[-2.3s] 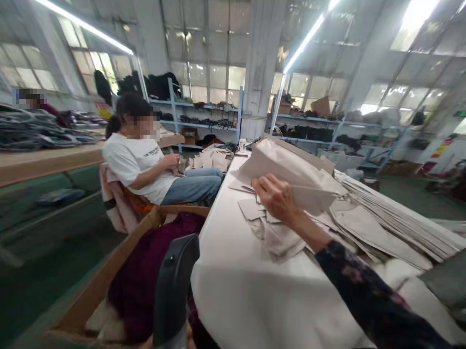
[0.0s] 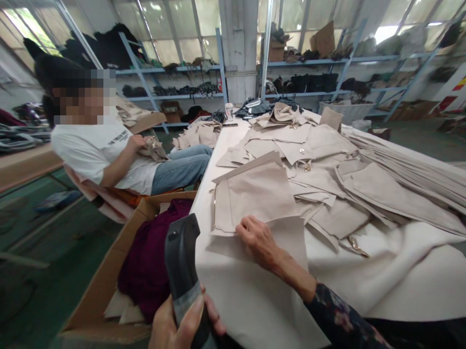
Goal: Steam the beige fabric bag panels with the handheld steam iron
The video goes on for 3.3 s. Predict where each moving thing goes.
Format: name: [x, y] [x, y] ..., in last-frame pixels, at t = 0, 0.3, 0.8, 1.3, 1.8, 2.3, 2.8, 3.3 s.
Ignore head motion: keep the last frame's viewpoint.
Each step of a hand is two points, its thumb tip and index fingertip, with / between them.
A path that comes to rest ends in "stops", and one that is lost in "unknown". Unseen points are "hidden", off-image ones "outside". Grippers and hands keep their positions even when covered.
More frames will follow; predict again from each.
black handheld steam iron: [186, 281] [198, 293] [223, 316] [218, 313] [231, 298] [231, 308] [216, 317] [224, 303]
right hand: [243, 233]/[238, 237] [243, 260]/[231, 256] [249, 244]/[241, 250] [248, 243]/[242, 250] [248, 243]/[241, 249] [247, 243]/[242, 250] [247, 242]/[242, 250] [266, 265]/[255, 265]

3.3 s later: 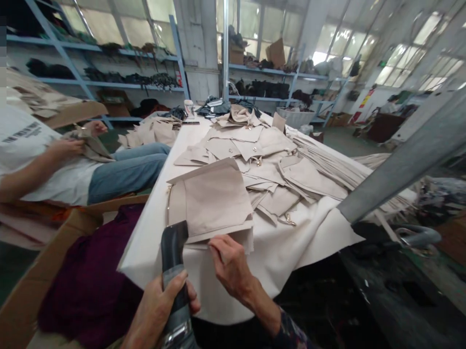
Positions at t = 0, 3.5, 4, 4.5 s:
beige fabric bag panel with gold hardware: [210, 202] [184, 120] [197, 207] [198, 204]
right hand: [216, 244]/[207, 246] [169, 48]/[165, 47] [190, 252]/[186, 253] [205, 244]/[206, 243]

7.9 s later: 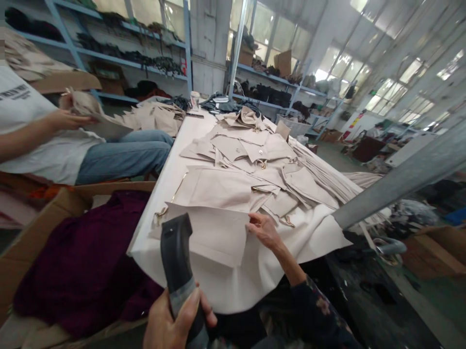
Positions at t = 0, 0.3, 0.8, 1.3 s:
black handheld steam iron: [180, 276] [227, 278] [226, 261] [202, 290]
left hand: [204, 281]/[203, 297] [245, 286]/[242, 301] [244, 264]/[238, 276] [223, 303]/[219, 317]
right hand: [248, 223]/[246, 221] [244, 225]/[242, 227] [245, 224]/[246, 228] [240, 259]/[236, 265]

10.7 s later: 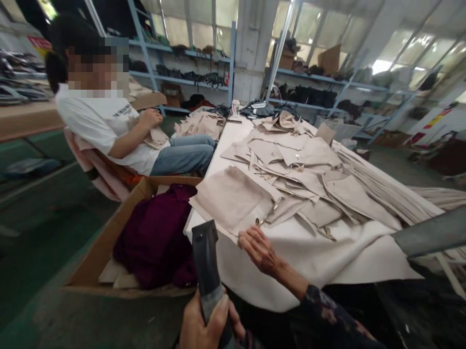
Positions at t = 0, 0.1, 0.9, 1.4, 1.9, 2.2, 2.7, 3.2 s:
black handheld steam iron: [209, 279] [214, 280] [226, 275] [241, 284] [238, 293] [249, 293] [245, 263] [265, 238]
left hand: [233, 287]/[231, 298] [236, 287]/[233, 298] [248, 276]/[246, 298] [258, 282]/[258, 308] [260, 300]/[256, 321] [269, 298]/[266, 324] [265, 264]/[260, 289] [282, 240]/[276, 258]
right hand: [245, 247]/[238, 243] [248, 245]/[241, 241] [252, 240]/[248, 241] [257, 240]/[250, 237] [254, 223]/[253, 229] [254, 223]/[253, 229] [271, 237]/[261, 231] [277, 202]/[271, 199]

